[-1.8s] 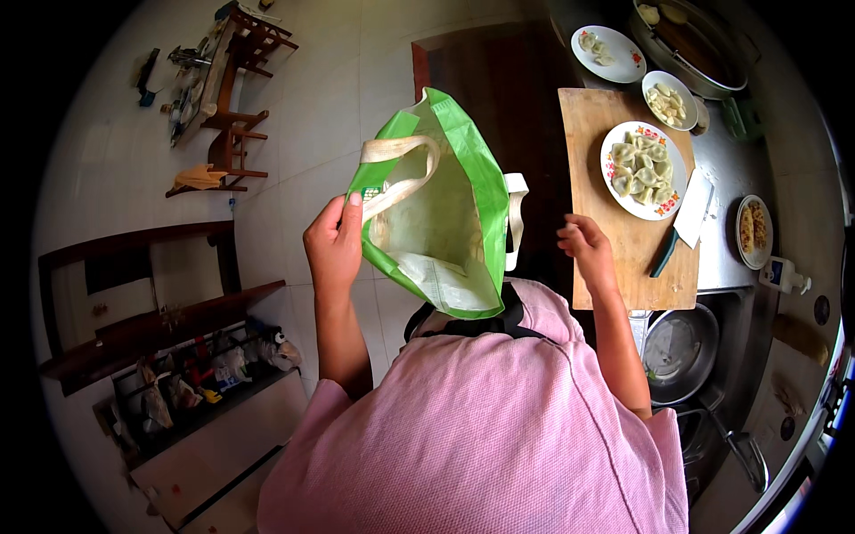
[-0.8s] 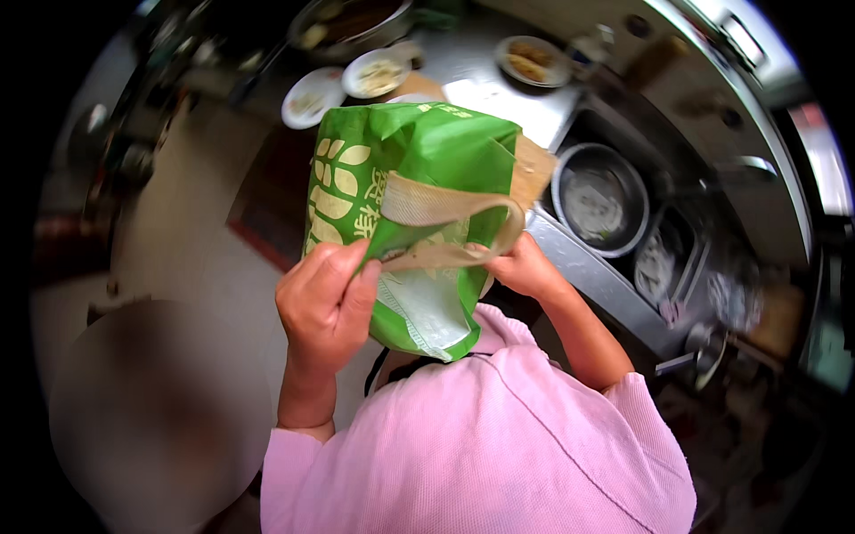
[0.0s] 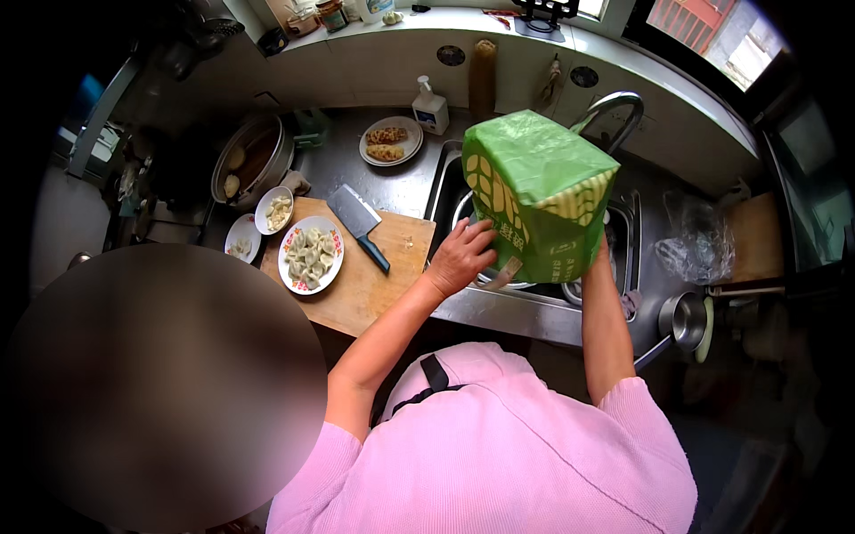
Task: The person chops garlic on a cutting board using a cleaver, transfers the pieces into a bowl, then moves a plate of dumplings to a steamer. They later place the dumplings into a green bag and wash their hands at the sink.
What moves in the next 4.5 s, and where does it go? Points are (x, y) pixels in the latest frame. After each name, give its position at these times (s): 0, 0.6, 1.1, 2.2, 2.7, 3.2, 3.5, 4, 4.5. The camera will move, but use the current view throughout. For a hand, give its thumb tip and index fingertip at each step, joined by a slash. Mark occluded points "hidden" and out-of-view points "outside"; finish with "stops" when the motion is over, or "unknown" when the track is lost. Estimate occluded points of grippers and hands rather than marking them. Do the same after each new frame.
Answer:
green tote bag: (537, 198) (500, 247) (312, 352) (290, 292) (316, 274) (319, 270) (328, 294) (342, 319) (278, 262)
floral plate of dumplings: (310, 254) (310, 254) (310, 254) (381, 203) (436, 189) (341, 213) (280, 244) (275, 287) (315, 285)
left hand: (489, 261)/(488, 257) (442, 273)/(438, 267) (274, 429)/(284, 418) (260, 344)/(269, 337) (293, 295)/(280, 286) (314, 296)/(304, 288) (283, 284)/(278, 277) (274, 315)/(270, 303) (282, 307)/(291, 303)
right hand: (570, 200)/(563, 198) (564, 230)/(561, 235) (394, 256)/(393, 260) (441, 217)/(434, 209) (511, 209)/(501, 202) (435, 204)/(420, 200) (361, 226)/(351, 224) (336, 274)/(327, 269) (372, 278)/(365, 274)

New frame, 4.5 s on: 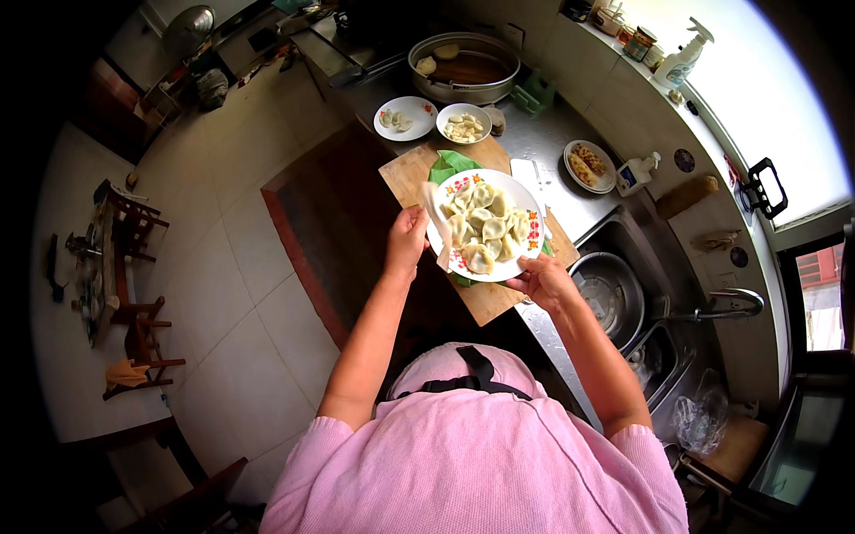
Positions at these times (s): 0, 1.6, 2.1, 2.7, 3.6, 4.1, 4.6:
green tote bag: (454, 171) (473, 241) (470, 237) (473, 227) (469, 223) (466, 224) (466, 216)
floral plate of dumplings: (486, 224) (474, 232) (470, 235) (463, 228) (463, 224) (463, 224) (468, 213)
left hand: (424, 209)/(428, 212) (424, 238)/(417, 240) (466, 294)/(450, 303) (449, 280)/(449, 296) (436, 273)/(430, 295) (436, 269)/(443, 251) (402, 137)/(410, 140)
right hand: (521, 257)/(514, 248) (493, 262)/(489, 254) (481, 257)/(478, 248) (476, 242)/(471, 239) (491, 236)/(489, 231) (539, 212)/(529, 216) (557, 140)/(552, 130)

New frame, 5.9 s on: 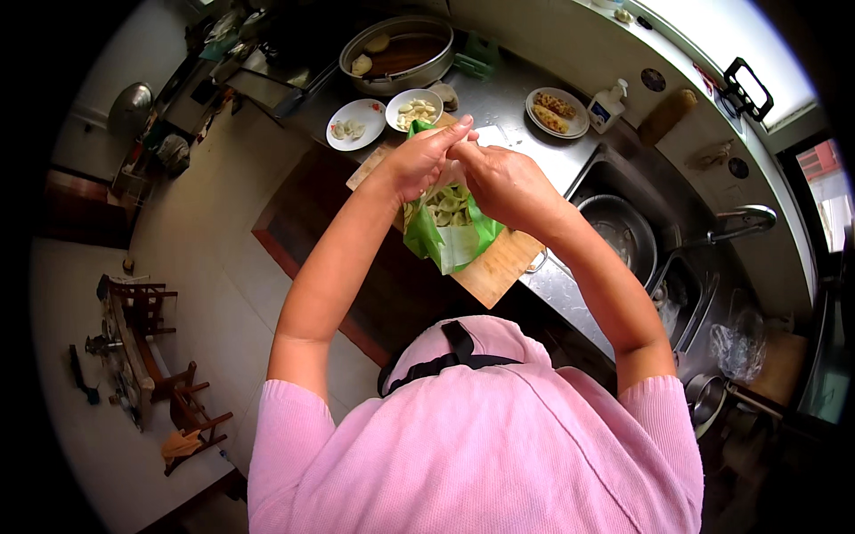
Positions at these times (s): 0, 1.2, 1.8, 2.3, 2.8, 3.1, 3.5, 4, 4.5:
green tote bag: (449, 220) (420, 207) (423, 197) (434, 190) stops
floral plate of dumplings: (449, 208) (423, 191) (428, 187) (431, 191) (437, 186) stops
cleaver with dark blue handle: (492, 139) (492, 139) (492, 139) (492, 139) (492, 139) (492, 139) (492, 139) (519, 154) (601, 164)
left hand: (461, 114)/(479, 134) (416, 110)/(423, 120) (430, 129)/(424, 138) (535, 207)/(526, 181) (590, 220)/(590, 228) (545, 274)/(575, 290) (456, 298)/(465, 302) (462, 290)/(469, 292) (570, 245)/(566, 248)
right hand: (480, 172)/(466, 155) (519, 242)/(531, 215) (578, 223)/(589, 214) (582, 220)/(587, 193) (752, 355)/(763, 257) (577, 284)/(587, 270) (531, 286)/(536, 266) (500, 214)/(510, 205) (544, 267)/(570, 246)

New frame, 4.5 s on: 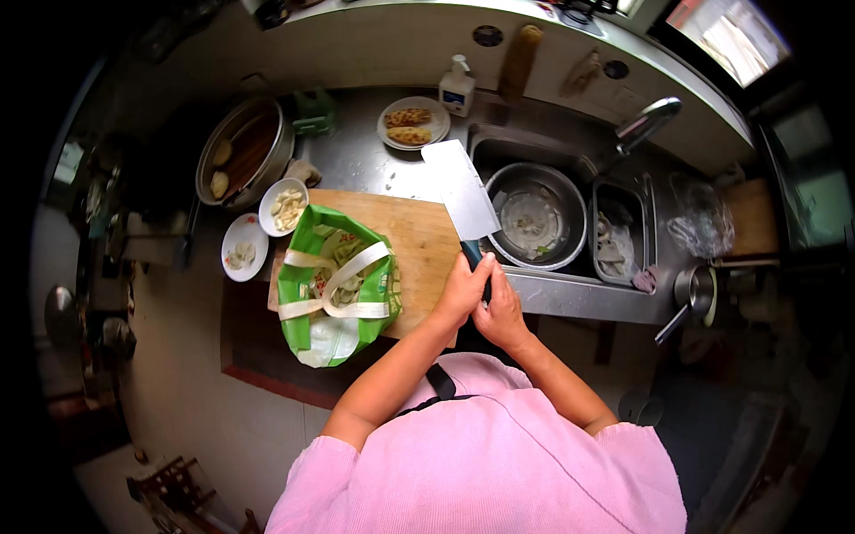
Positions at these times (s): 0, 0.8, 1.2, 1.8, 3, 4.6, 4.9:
cleaver with dark blue handle: (462, 200) (537, 259) (512, 269) (150, 280) hidden hidden hidden
left hand: (487, 257)/(485, 259) (470, 288)/(474, 280) (432, 293)/(440, 277) (222, 309)/(206, 283) (179, 261)/(185, 263) (235, 263)/(242, 269) (262, 261)/(269, 265)
right hand: (474, 293)/(488, 260) (524, 276)/(541, 227) (584, 240)/(593, 232) (232, 275)/(213, 269) unknown

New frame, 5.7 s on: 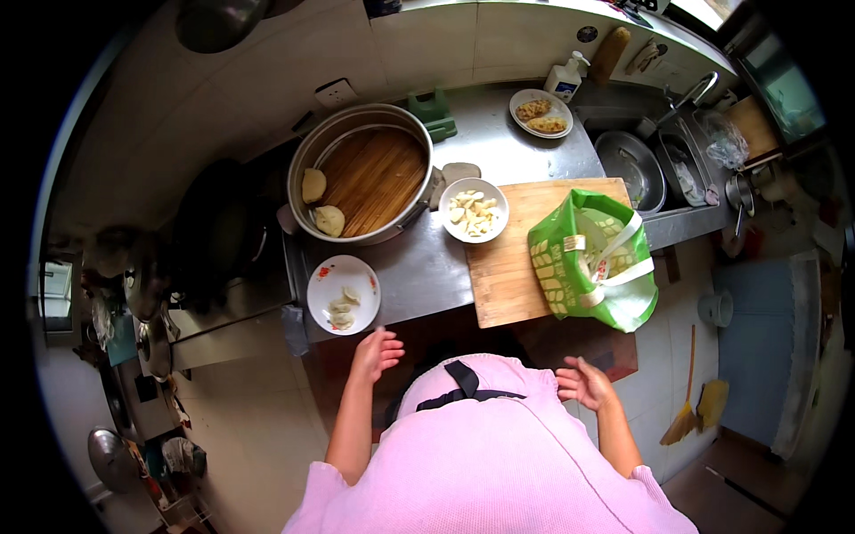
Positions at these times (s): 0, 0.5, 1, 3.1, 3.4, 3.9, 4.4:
green tote bag: (592, 260) (592, 260) (590, 265) (632, 268) (637, 267) (571, 279) (573, 251)
floral plate of dumplings: (598, 260) (598, 260) (598, 260) (658, 249) (635, 255) (579, 268) (572, 253)
white bowl of garlic pieces: (473, 211) (471, 215) (418, 268) hidden hidden hidden (541, 276)
wooden cutting board with metal handle: (548, 251) (548, 251) (548, 251) (548, 251) (552, 236) (635, 255) (806, 278)
left hand: (383, 326)/(395, 333) (447, 247)/(450, 245) (406, 299)/(411, 296) (648, 220)/(645, 211) (650, 201)/(638, 193) (564, 186)/(572, 182) (545, 165)/(558, 176)
right hand: (572, 364)/(562, 369) (651, 286)/(653, 270) (623, 284)/(613, 260) (596, 306)/(582, 309) (602, 279)/(586, 277) (697, 285)/(687, 277) (804, 329)/(806, 324)

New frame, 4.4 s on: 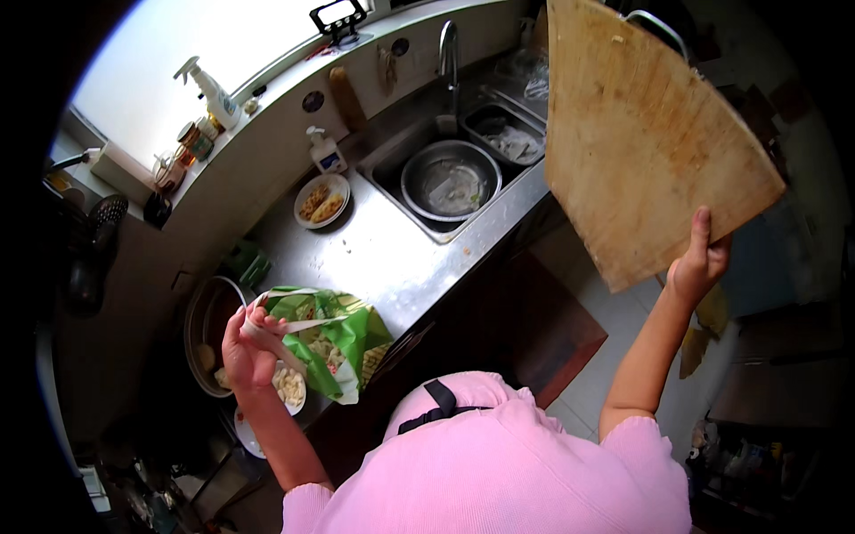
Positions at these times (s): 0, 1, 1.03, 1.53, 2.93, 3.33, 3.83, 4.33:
green tote bag: (331, 340) (333, 316) stops
wooden cutting board with metal handle: (641, 144) (695, 117) (696, 111) (676, 51) (688, 56) (670, 48) (620, 13) (570, 12)
left hand: (242, 309)/(256, 308) (388, 150)/(379, 151) (408, 137)/(400, 137) (536, 119)/(534, 118) (568, 24)/(585, 36) (574, 16)/(586, 30) (522, 15)/(536, 28) (516, 23)/(527, 33)
right hand: (706, 209)/(710, 197) (739, 151)/(739, 148) (740, 145)/(740, 142) (729, 96)/(728, 91) (744, 102)/(741, 99) (720, 76)/(717, 74) (653, 26)/(651, 24) (591, 13)/(591, 15)

